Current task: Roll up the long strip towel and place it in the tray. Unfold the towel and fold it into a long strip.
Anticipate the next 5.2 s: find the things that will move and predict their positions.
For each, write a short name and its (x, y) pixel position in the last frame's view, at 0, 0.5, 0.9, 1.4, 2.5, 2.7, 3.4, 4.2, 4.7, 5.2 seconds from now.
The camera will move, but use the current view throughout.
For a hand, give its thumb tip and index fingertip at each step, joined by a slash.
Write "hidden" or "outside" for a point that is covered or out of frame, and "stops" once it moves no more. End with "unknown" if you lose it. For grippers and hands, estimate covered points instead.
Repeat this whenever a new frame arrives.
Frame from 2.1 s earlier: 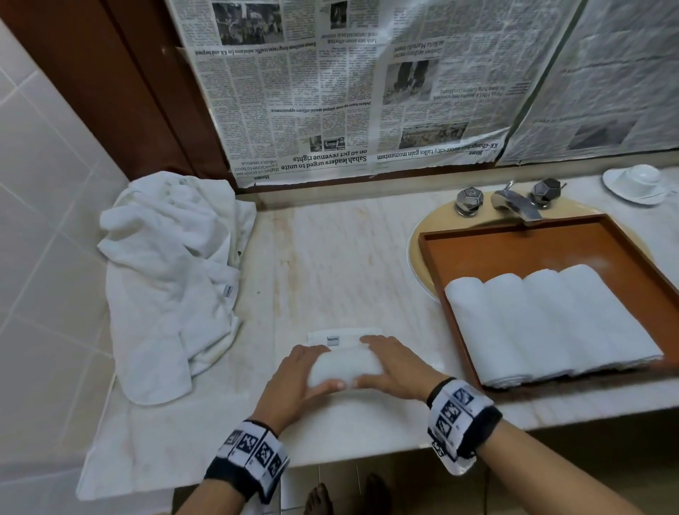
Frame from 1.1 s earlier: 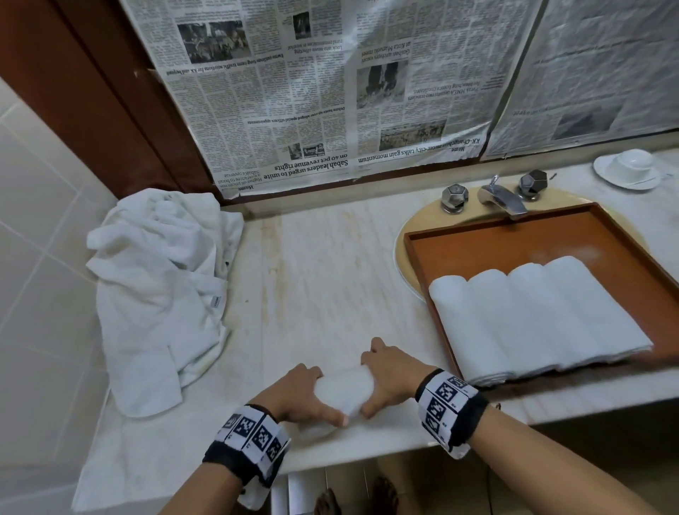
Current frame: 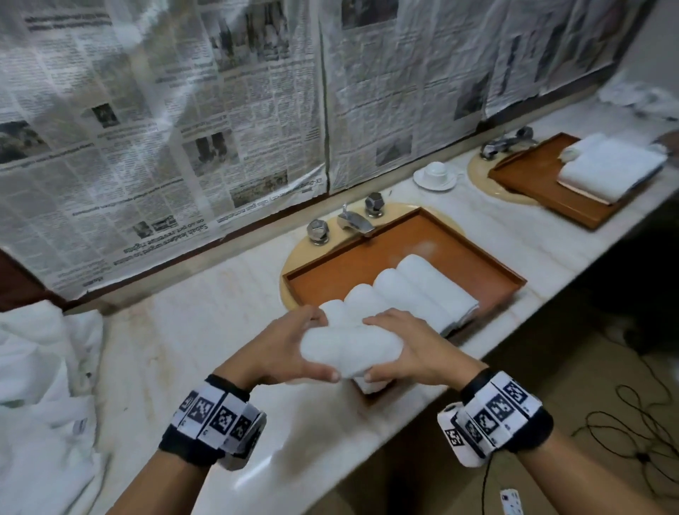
rolled white towel: (350, 349) (451, 259) (466, 256) (464, 265) (460, 266) (459, 266) (462, 262) (458, 273) stops
left hand: (339, 377)/(327, 326) (442, 271)/(433, 236) (455, 259)/(451, 241) (459, 261)/(449, 250) (454, 253)/(441, 244) (453, 251)/(439, 245) (447, 243)/(437, 237) (266, 328)/(256, 310) (95, 446)/(85, 423) (18, 446)/outside
right hand: (364, 376)/(362, 319) (463, 285)/(465, 252) (472, 272)/(477, 256) (470, 273)/(478, 278) (466, 273)/(469, 271) (468, 268)/(469, 269) (466, 270)/(480, 251) (319, 329)/(329, 286) (148, 422)/(161, 361) (50, 421)/(57, 382)

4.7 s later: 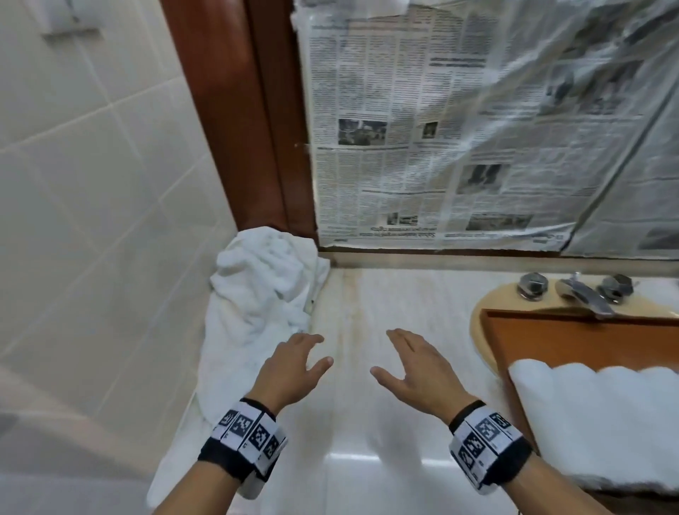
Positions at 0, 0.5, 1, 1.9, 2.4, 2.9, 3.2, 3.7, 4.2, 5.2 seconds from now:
white hand towel: (246, 345) (246, 345) (269, 330) (316, 404) (368, 450) (382, 449) (396, 425) (393, 425) (391, 415) (387, 428)
left hand: (331, 356)/(323, 336) (280, 325)/(272, 306) (266, 314)/(261, 292) (297, 366)/(294, 325) (341, 466)/(343, 442) (355, 456)/(351, 459) (372, 453)/(372, 437) (345, 479)/(365, 466) (368, 448)/(366, 454) (325, 419)/(324, 416)
right hand: (374, 363)/(390, 325) (303, 321)/(310, 297) (275, 310)/(278, 310) (360, 382)/(367, 387) (419, 402)/(429, 412) outside/(409, 475) (422, 469)/(436, 420) outside/(433, 494) (448, 451)/(443, 439) (443, 419)/(444, 421)

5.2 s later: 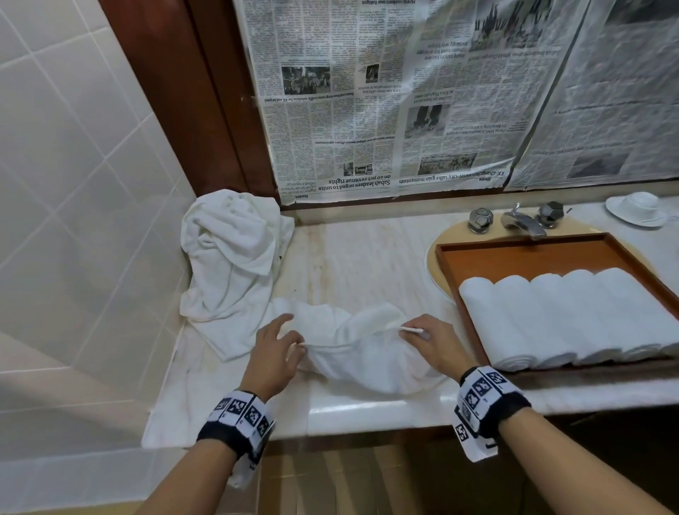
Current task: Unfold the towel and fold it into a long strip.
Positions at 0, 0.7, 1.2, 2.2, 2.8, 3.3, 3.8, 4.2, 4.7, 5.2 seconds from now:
white hand towel: (355, 348) (370, 430) (430, 512) (396, 444) (380, 444) (352, 391) (357, 347) (366, 313) (362, 303) (356, 295)
left hand: (301, 350)/(300, 348) (352, 425)/(355, 425) (374, 486)/(377, 487) (315, 387)/(307, 397) (288, 358)/(287, 366) (258, 305)/(259, 310) (274, 253)/(273, 258) (292, 219)/(290, 223) (297, 233)/(297, 236) (339, 252)/(332, 246)
right hand: (403, 333)/(405, 335) (382, 414)/(386, 411) (434, 460)/(436, 456) (465, 376)/(469, 387) (465, 379)/(466, 376) (452, 299)/(452, 300) (438, 246)/(440, 251) (419, 215)/(424, 218) (403, 224)/(405, 227) (362, 246)/(365, 241)

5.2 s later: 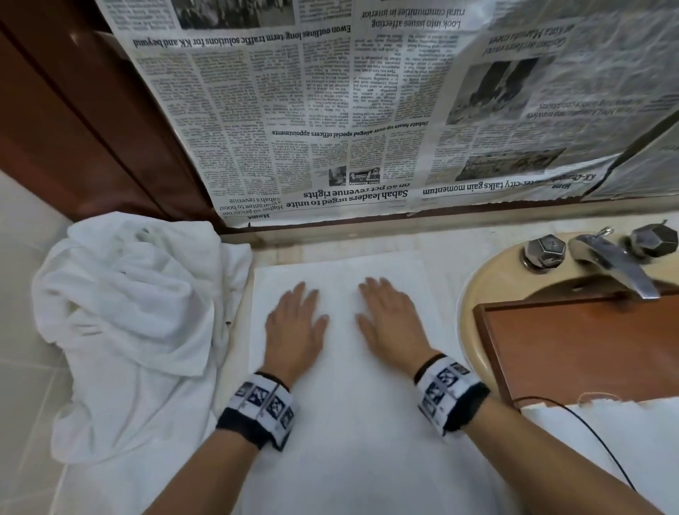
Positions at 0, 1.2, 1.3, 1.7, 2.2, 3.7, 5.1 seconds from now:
white hand towel: (350, 393) (357, 459) (359, 462) (357, 474) (363, 466) (355, 384) (373, 385)
left hand: (324, 315)/(313, 292) (343, 473)/(327, 415) (341, 472)/(326, 421) (315, 508)/(288, 454) (325, 478)/(303, 420) (304, 291)/(295, 267) (422, 302)/(430, 301)
right hand: (361, 314)/(363, 287) (355, 458)/(358, 419) (359, 462)/(360, 418) (403, 501)/(408, 440) (394, 462)/(396, 410) (413, 318)/(434, 292) (450, 359)/(453, 371)

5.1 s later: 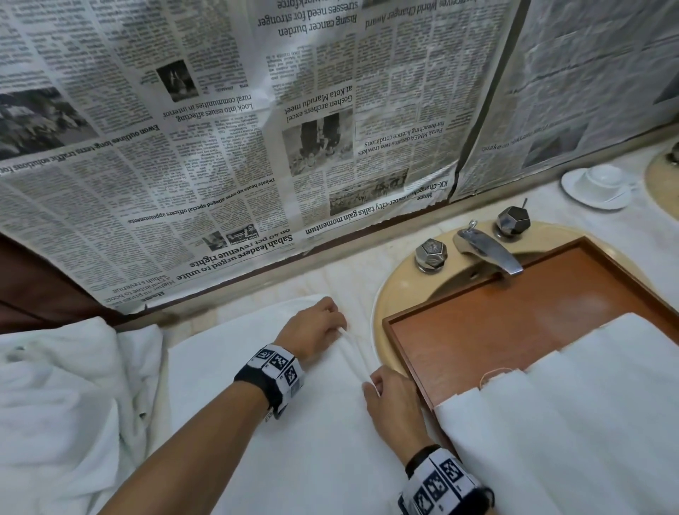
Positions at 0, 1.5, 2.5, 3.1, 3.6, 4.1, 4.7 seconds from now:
white hand towel: (302, 430) (246, 452) (246, 451) (243, 455) (251, 466) (290, 439) (298, 461)
left hand: (336, 332)/(344, 328) (168, 393)/(182, 372) (213, 365)/(209, 337) (198, 423)/(201, 388) (217, 460)/(209, 427) (253, 404)/(231, 377) (255, 439)/(264, 415)
right hand: (368, 379)/(373, 391) (194, 479)/(199, 477) (223, 371)/(221, 340) (243, 412)/(246, 382) (268, 465)/(274, 431) (311, 403)/(316, 381) (303, 455)/(315, 431)

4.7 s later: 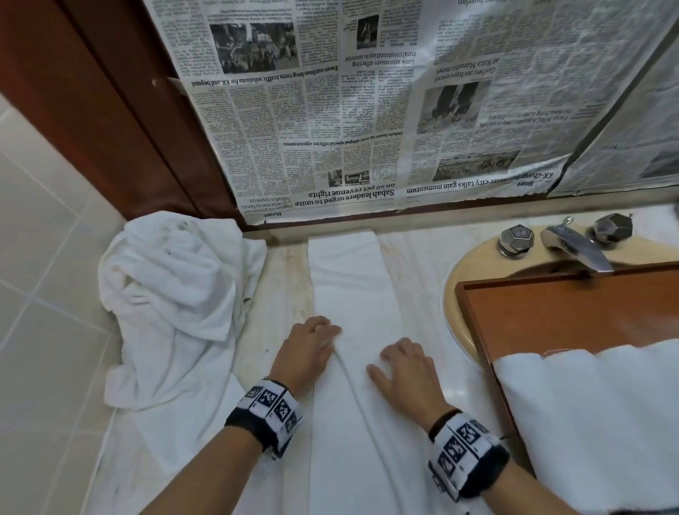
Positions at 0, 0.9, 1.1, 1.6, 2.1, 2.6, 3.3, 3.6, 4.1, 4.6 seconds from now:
white hand towel: (361, 372) (348, 410) (346, 409) (346, 401) (350, 405) (350, 406) (342, 408) (345, 404) (347, 404) (351, 402)
left hand: (329, 346)/(338, 332) (300, 359)/(312, 357) (296, 363)/(306, 364) (311, 388)/(308, 360) (314, 389)/(309, 362) (314, 391)/(308, 363) (321, 390)/(320, 359) (303, 386)/(300, 356) (310, 379)/(306, 348) (338, 413)/(329, 377)
right hand: (370, 364)/(379, 354) (320, 478)/(317, 471) (306, 492)/(318, 479) (303, 500)/(318, 483) (307, 505)/(317, 505) (304, 511)/(318, 511) (340, 410)/(342, 385) (357, 396)/(365, 360) (375, 380)/(381, 346) (368, 394)/(370, 356)

